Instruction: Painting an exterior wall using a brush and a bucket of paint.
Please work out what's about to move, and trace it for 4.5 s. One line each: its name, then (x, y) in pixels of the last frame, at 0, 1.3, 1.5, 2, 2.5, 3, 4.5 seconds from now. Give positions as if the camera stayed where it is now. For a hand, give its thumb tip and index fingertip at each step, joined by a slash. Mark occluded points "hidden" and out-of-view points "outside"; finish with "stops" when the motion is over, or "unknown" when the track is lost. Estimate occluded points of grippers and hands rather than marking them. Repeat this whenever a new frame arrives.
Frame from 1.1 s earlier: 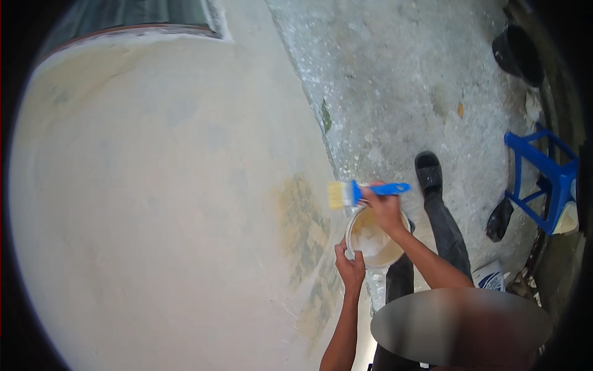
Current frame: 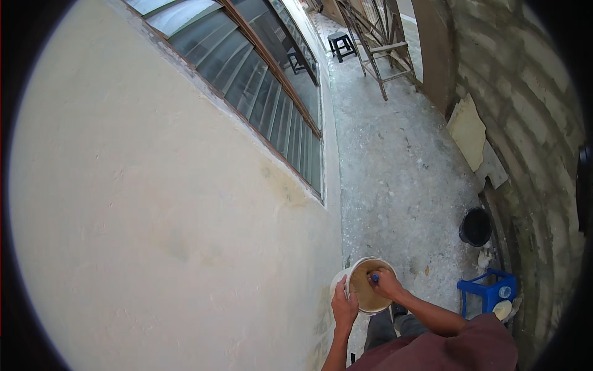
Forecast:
white paint bucket: (370, 285) (356, 136) (358, 119) (339, 90) (330, 68) (328, 51) (318, 26)
blue-handled paintbrush: (372, 277) (356, 146) (350, 129) (340, 88) (332, 69) (330, 58) (319, 31)
left hand: (352, 291)/(346, 277) (340, 143)/(334, 133) (340, 124)/(334, 118) (325, 94)/(322, 92) (317, 71)/(315, 69) (316, 53)/(315, 52) (312, 27)/(310, 27)
right hand: (369, 282)/(373, 280) (352, 148)/(357, 152) (346, 129)/(347, 134) (337, 86)/(338, 90) (330, 69)/(331, 71) (328, 58)/(330, 60) (318, 31)/(321, 32)

